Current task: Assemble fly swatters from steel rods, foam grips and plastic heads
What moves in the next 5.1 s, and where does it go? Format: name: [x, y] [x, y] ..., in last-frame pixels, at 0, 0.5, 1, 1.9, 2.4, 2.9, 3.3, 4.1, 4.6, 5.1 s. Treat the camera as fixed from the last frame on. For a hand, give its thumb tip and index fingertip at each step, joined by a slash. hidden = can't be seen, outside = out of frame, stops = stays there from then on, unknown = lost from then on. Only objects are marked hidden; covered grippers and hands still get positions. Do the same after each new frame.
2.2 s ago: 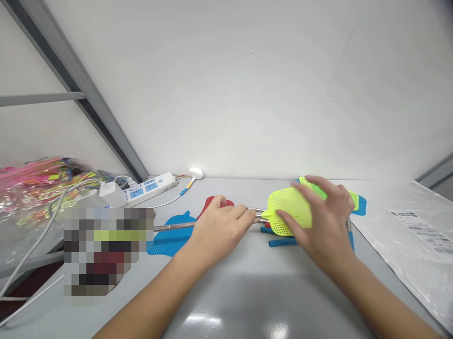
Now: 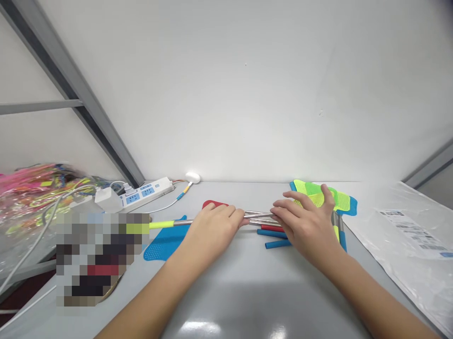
neon yellow telescopic fly swatter: [237, 218] [240, 213] [253, 217] [222, 212] [226, 209] [211, 211] [208, 209] [221, 213] [227, 202] [184, 196]
left hand: [246, 221]/[236, 222] [240, 217]/[228, 225] [252, 222]/[236, 226] [240, 215]/[233, 216] [245, 215]/[238, 215] [243, 216]/[240, 219] [240, 214]/[236, 216] [249, 219]/[246, 220] [226, 201]/[220, 208] [237, 206]/[237, 202]
right hand: [280, 211]/[275, 214] [285, 208]/[283, 214] [276, 218]/[269, 222] [283, 211]/[280, 213] [280, 213]/[277, 217] [276, 218]/[275, 224] [275, 216]/[282, 185] [270, 220]/[269, 224] [288, 206]/[286, 214] [285, 214]/[285, 221]

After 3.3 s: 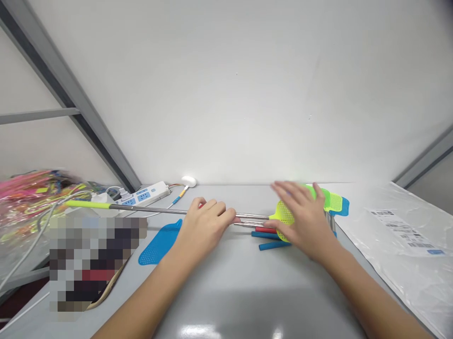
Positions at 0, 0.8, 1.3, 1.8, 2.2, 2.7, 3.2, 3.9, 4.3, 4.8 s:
neon yellow telescopic fly swatter: [202, 212] [215, 216] [220, 205] [178, 200] [173, 197] [172, 196] [178, 194] [174, 217] [172, 215] [175, 209]
left hand: [232, 216]/[229, 219] [242, 221]/[239, 222] [219, 204]/[213, 211] [230, 209]/[230, 205] [221, 212]/[233, 216] [215, 203]/[219, 206] [220, 205]/[226, 201] [238, 222]/[247, 227] [245, 221]/[248, 226] [228, 206]/[232, 200]
right hand: [267, 218]/[272, 188] [262, 222]/[261, 226] [279, 208]/[277, 216] [276, 216]/[276, 222] [268, 224]/[269, 232] [284, 213]/[285, 220] [305, 204]/[306, 202] [290, 210]/[293, 212] [267, 223]/[265, 230] [296, 203]/[293, 209]

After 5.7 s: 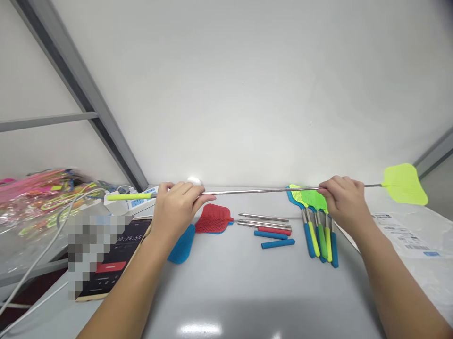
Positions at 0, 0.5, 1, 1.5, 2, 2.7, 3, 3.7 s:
neon yellow telescopic fly swatter: [265, 190] [300, 210] [311, 200] [308, 203] [314, 215] [318, 233] [318, 240] [295, 230]
left hand: [213, 195]/[206, 195] [242, 212]/[231, 212] [203, 192]/[198, 206] [208, 197]/[212, 205] [227, 207]/[223, 219] [224, 206]/[219, 223] [224, 204]/[216, 221] [210, 198]/[208, 215]
right hand: [320, 189]/[319, 193] [279, 210]/[285, 215] [295, 203]/[311, 205] [289, 205]/[308, 212] [271, 215]/[278, 220] [267, 225]/[274, 234] [260, 229]/[266, 235] [267, 224]/[272, 232]

